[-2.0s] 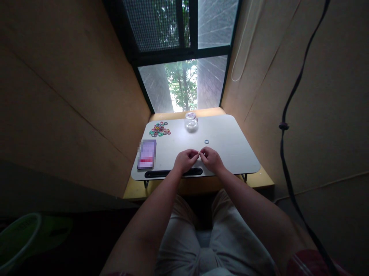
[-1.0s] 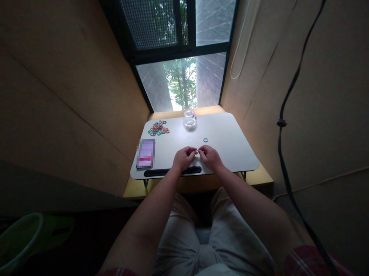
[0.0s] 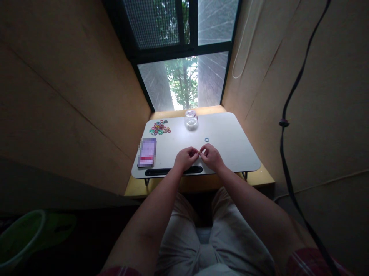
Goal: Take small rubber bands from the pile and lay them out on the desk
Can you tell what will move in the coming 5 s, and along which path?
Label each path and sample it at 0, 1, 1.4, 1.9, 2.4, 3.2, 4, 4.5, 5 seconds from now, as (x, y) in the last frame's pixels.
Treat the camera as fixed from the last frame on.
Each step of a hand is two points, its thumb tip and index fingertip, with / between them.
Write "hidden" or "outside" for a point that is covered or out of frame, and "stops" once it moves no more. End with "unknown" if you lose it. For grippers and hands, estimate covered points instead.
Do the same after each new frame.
yellow rubber band: (199, 153) (197, 152) (198, 152) (198, 153) (198, 152) (199, 152) (198, 152) (199, 152) (194, 142)
left hand: (199, 154)/(198, 154) (196, 153)/(195, 152) (195, 152)/(195, 150) (196, 155)/(197, 150) (197, 152)/(197, 151) (197, 154)/(197, 153) (195, 152)/(195, 152) (197, 154)/(196, 153) (193, 142)/(193, 143)
right hand: (201, 153)/(201, 152) (201, 154)/(199, 154) (201, 154)/(199, 155) (201, 155)/(199, 154) (201, 154)/(197, 154) (201, 153)/(200, 153) (201, 153)/(201, 153) (200, 153)/(200, 154) (211, 150)/(211, 152)

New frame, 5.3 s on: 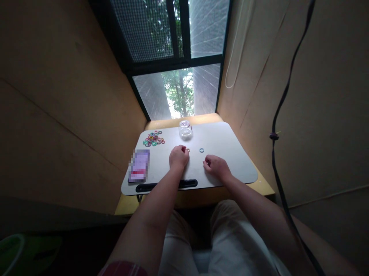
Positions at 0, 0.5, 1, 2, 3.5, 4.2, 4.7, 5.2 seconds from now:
green rubber band: hidden hidden hidden (160, 150) (195, 166) stops
left hand: (187, 149)/(186, 149) (176, 151)/(171, 145) (165, 149)/(156, 143) (160, 153)/(159, 149) (194, 167)/(194, 165) stops
right hand: (205, 162)/(206, 164) (206, 162)/(207, 165) (205, 162)/(207, 165) (205, 162)/(206, 165) (198, 167)/(197, 167) (198, 165)/(197, 166) (197, 166)/(195, 162) (198, 166)/(197, 167)

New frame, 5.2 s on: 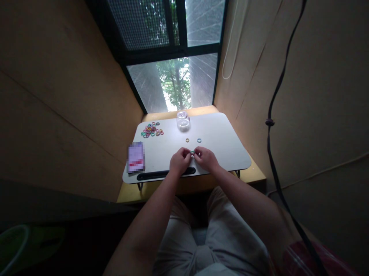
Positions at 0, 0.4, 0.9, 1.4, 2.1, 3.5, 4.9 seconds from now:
green rubber band: (192, 153) (193, 153) (193, 153) (193, 153) (193, 153) (197, 149) (210, 142)
left hand: (190, 153)/(190, 153) (190, 154)/(190, 154) (191, 155)/(190, 154) (190, 153)/(192, 151) (190, 153)/(190, 153) (196, 156)/(196, 148) (203, 148)/(195, 138)
right hand: (195, 154)/(195, 156) (196, 153)/(195, 156) (195, 154)/(194, 153) (195, 154)/(195, 155) (195, 155)/(194, 150) (201, 151)/(197, 147) (212, 146)/(210, 141)

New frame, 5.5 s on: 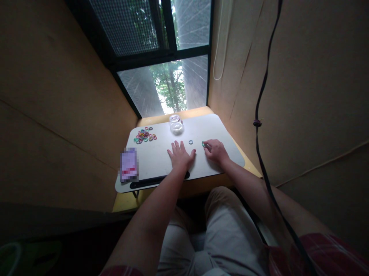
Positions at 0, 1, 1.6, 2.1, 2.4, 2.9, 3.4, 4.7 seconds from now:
green rubber band: (204, 144) (205, 146) (187, 159) (188, 160) stops
left hand: (194, 150)/(182, 141) (192, 155)/(190, 147) (187, 160)/(187, 159) (186, 160)/(186, 161) stops
right hand: (206, 149)/(203, 144) (208, 148)/(204, 146) (190, 159)/(188, 160) (192, 160)/(192, 161) stops

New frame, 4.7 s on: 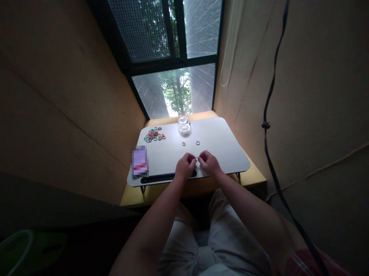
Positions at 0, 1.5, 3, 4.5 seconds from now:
green rubber band: (197, 159) (198, 160) (198, 158) (214, 142)
right hand: (199, 158)/(201, 159) (199, 159)/(200, 159) (200, 159)/(199, 159) (215, 141)/(214, 141)

